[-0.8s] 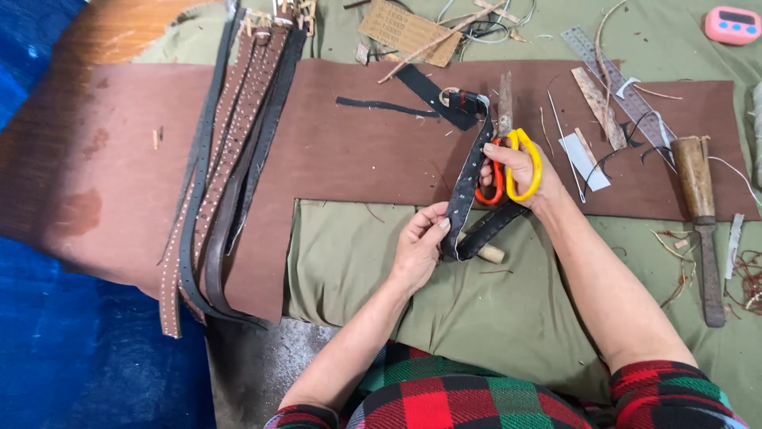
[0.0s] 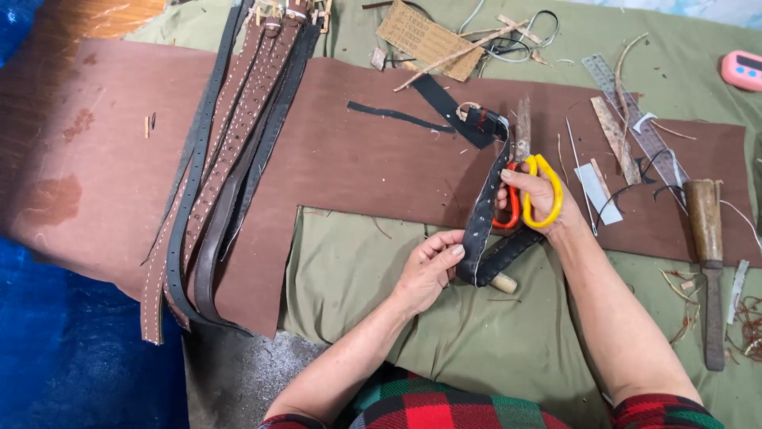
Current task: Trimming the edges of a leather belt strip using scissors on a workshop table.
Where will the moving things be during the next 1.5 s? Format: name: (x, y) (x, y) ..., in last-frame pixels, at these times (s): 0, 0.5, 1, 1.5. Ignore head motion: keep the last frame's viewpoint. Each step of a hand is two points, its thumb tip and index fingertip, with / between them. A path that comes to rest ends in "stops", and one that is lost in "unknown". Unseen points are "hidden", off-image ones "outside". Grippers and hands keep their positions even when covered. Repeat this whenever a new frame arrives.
black leather belt with buckle: (481, 217) (482, 221) (480, 228) (455, 214)
left hand: (464, 247)/(469, 233) (461, 249)/(468, 236) (460, 248)/(467, 236) (465, 223)/(474, 213)
right hand: (499, 177)/(517, 177) (501, 176)/(514, 176) (501, 171)/(502, 161) (504, 168)/(501, 160)

